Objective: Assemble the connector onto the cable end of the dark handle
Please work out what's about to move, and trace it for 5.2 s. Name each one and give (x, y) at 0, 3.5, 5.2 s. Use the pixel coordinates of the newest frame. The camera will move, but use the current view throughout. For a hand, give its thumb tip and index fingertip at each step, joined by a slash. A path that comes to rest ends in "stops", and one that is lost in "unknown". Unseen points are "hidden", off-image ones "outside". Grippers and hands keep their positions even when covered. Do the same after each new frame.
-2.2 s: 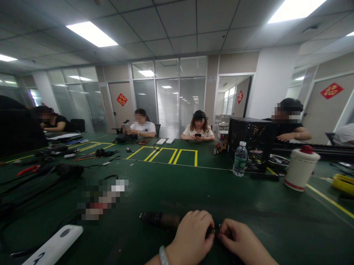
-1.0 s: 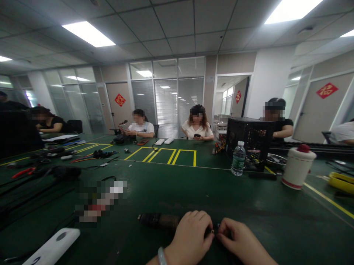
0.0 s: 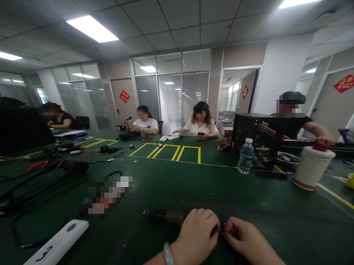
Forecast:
left hand: (217, 233)/(219, 231) (221, 227)/(215, 228) (221, 226)/(215, 225)

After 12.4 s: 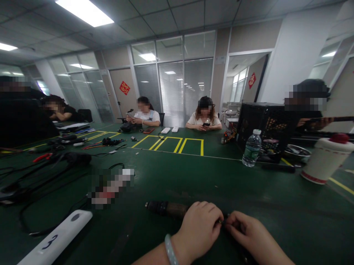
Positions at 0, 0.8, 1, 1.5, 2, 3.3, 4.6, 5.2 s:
left hand: (221, 226)/(223, 223) (221, 224)/(223, 223) (220, 225)/(224, 222) (222, 225)/(222, 222) (222, 225)/(223, 222) (221, 225)/(224, 223) (216, 218)/(222, 215) (215, 222)/(223, 220)

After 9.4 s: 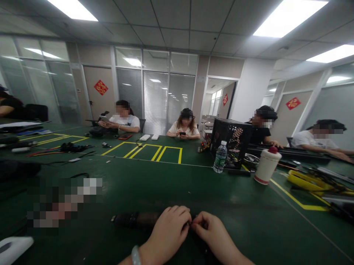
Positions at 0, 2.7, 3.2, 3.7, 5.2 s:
dark cylindrical tool handle with cable: hidden hidden (211, 227) (155, 218) (160, 218)
left hand: (185, 226)/(190, 226) (191, 245)/(200, 238) outside/(206, 220) (189, 228)/(181, 198) (190, 232)/(192, 227)

